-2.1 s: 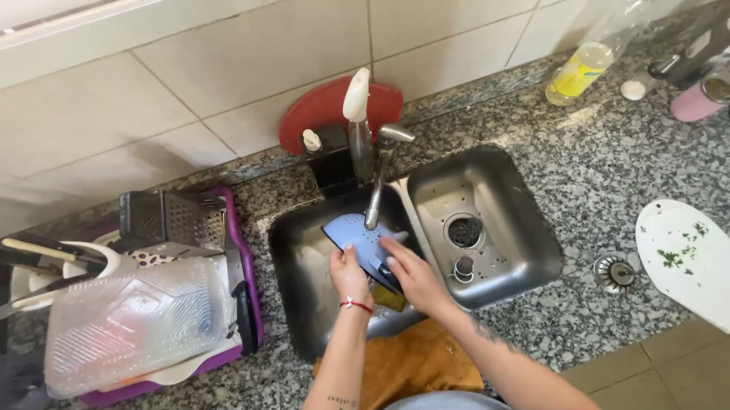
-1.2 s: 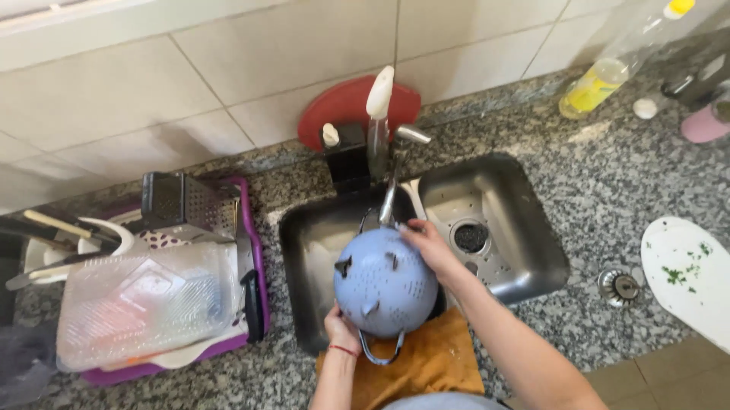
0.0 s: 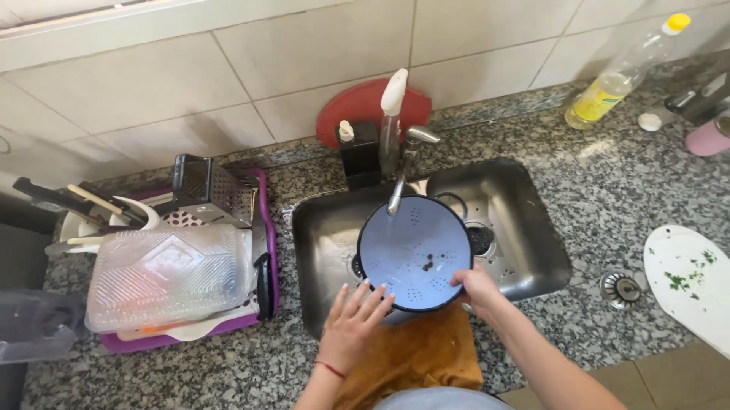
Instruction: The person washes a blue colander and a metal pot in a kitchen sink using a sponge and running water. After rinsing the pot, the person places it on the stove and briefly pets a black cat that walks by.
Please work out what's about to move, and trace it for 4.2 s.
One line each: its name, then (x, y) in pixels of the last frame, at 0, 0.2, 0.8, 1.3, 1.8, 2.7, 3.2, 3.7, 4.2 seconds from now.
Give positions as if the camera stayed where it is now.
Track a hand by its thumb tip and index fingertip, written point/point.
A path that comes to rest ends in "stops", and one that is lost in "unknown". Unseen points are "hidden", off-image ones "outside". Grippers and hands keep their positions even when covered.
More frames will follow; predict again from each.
blue colander: (415, 253) (399, 261) (375, 283) (232, 294) (208, 258) (174, 258) (178, 263) (186, 260) (188, 256)
metal box grater: (212, 189) (212, 189) (212, 189) (212, 189) (212, 189) (199, 165) (158, 183) stops
left hand: (358, 318)/(394, 297) (376, 315)/(397, 305) (310, 295)/(309, 297) (85, 295)/(106, 295) (82, 244)/(82, 242) (135, 302)/(114, 271) (148, 319)/(117, 276) (162, 316)/(131, 276) (181, 322)/(193, 320)
right hand: (450, 285)/(452, 270) (440, 289)/(445, 283) (418, 265)/(401, 267) (258, 292)/(281, 273) (241, 244)/(247, 245) (165, 163)/(200, 145) (147, 193)/(137, 166) (180, 198)/(163, 155) (333, 320)/(320, 312)

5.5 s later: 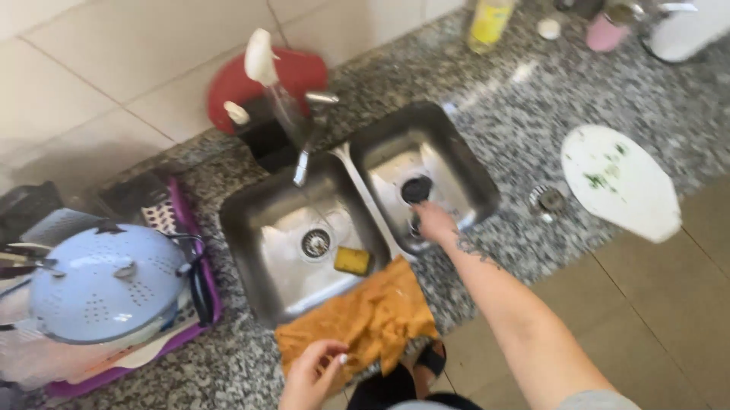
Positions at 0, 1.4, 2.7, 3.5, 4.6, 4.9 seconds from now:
small metal ring strainer: (416, 225) (305, 210) (305, 199) (316, 209) (303, 208) (307, 201)
left hand: (343, 358)/(345, 351) (297, 202)/(310, 200) (295, 193)/(299, 184) (309, 198)/(313, 200) (311, 219)/(289, 202) (282, 209)/(309, 201)
right hand: (424, 224)/(410, 208) (294, 209)/(291, 196) (311, 197)/(313, 180) (333, 199)/(333, 188) (295, 203)/(306, 205) (315, 212)/(309, 210)

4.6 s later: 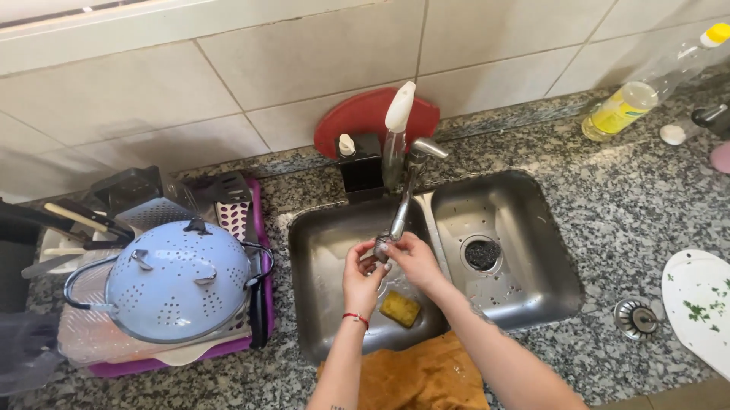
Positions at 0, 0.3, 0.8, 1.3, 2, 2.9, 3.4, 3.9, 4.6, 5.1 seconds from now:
small metal ring strainer: (381, 251) (389, 247) (405, 250) (367, 254) (390, 242) (290, 226) (229, 216) (229, 216) hidden hidden
yellow sponge: (400, 309) (400, 309) (400, 309) (400, 309) (400, 309) (400, 309) (406, 309) (416, 317) (443, 328) hidden
left hand: (390, 267)/(372, 243) (360, 245)/(388, 245) (414, 258)/(407, 240) (367, 257)/(365, 250) (386, 244)/(387, 231) (282, 215)/(266, 188) (400, 310)/(401, 296) (354, 367)/(369, 356) (448, 358)/(462, 350) (567, 361)/(575, 343)
right hand: (379, 247)/(387, 250) (397, 263)/(392, 258) (427, 263)/(421, 247) (358, 228)/(358, 224) (402, 235)/(395, 241) (402, 238)/(404, 223) (458, 195)/(438, 162) (450, 337)/(439, 335) (546, 377)/(535, 367) outside

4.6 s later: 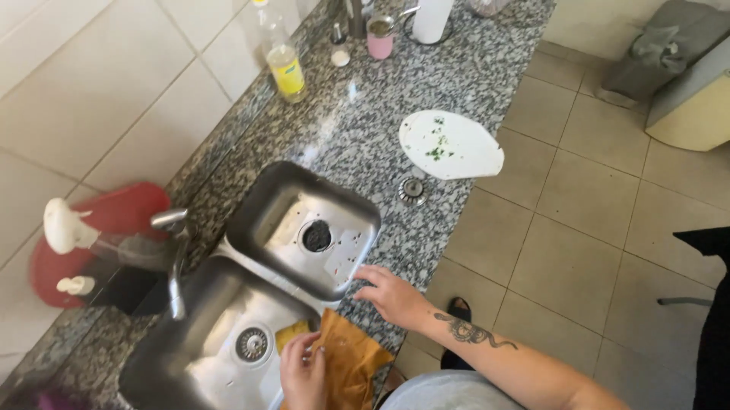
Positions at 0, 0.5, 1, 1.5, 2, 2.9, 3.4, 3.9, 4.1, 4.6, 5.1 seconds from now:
dark two-handled metal pot: hidden hidden hidden outside outside outside outside outside (646, 21) (579, 160) (492, 365)
left hand: (317, 350)/(318, 335) (384, 268)/(376, 253) (496, 147)/(484, 134) (566, 53)/(561, 48) outside outside outside outside outside (673, 140)/(672, 191) (572, 364)/outside
right hand: (373, 296)/(359, 298) (531, 196)/(514, 183) (672, 185)/(652, 175) (704, 72)/(702, 75) outside outside outside outside outside/(594, 2) (574, 108)/(534, 125) (511, 299)/(451, 285)

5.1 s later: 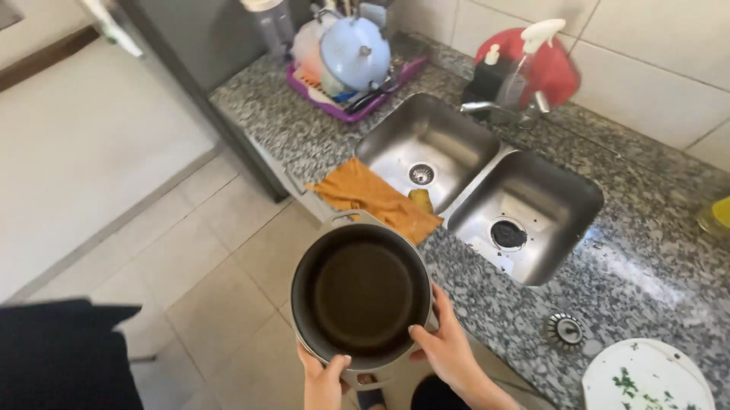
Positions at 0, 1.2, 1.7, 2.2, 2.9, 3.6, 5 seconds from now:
yellow sponge: (421, 200) (533, 196) (512, 227) (447, 147) (495, 63) (479, 73) hidden
dark two-handled metal pot: (362, 296) (434, 134) (423, 161) (420, 121) (420, 121) (420, 121) (423, 162)
steel wool scourer: (508, 233) (508, 233) (508, 233) (449, 162) (487, 93) hidden hidden
left hand: (346, 356)/(309, 329) (404, 131)/(407, 116) (395, 152)/(397, 141) (448, 122)/(455, 114) (462, 46)/(485, 29) (487, 36)/(504, 33) (390, 154)/(394, 135)
right hand: (414, 324)/(436, 280) (522, 207)/(537, 194) (505, 231)/(519, 228) (449, 138)/(456, 139) (490, 55)/(491, 73) (478, 71)/(475, 86) (424, 173)/(436, 170)

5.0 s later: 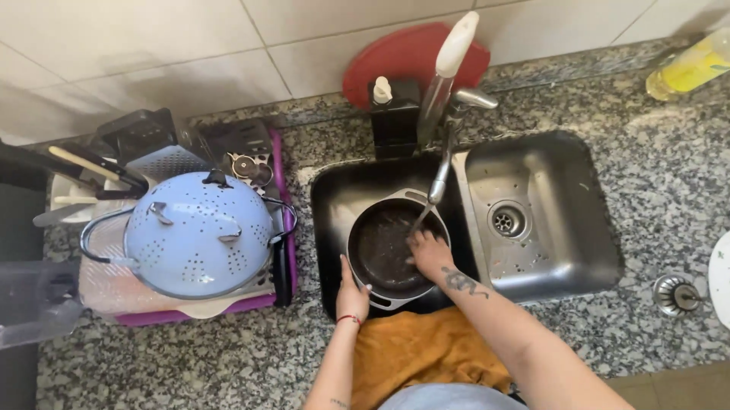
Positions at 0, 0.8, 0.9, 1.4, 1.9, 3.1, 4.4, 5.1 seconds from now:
yellow sponge: hidden (390, 230) (368, 250) (371, 241) (368, 252) (369, 263) (399, 284) (398, 233)
left hand: (370, 287)/(345, 257) (370, 290)/(348, 256) (370, 290)/(348, 255) (373, 292)/(349, 254) (378, 291)/(350, 255) (383, 294)/(349, 260) (361, 269)/(351, 232) (368, 284)/(344, 247)
right hand: (407, 257)/(411, 239) (401, 233)/(393, 230) (381, 254)/(373, 245) (375, 250)/(373, 236) (368, 259)/(371, 249) (371, 268)/(368, 238) (403, 287)/(405, 281) (395, 242)/(401, 234)

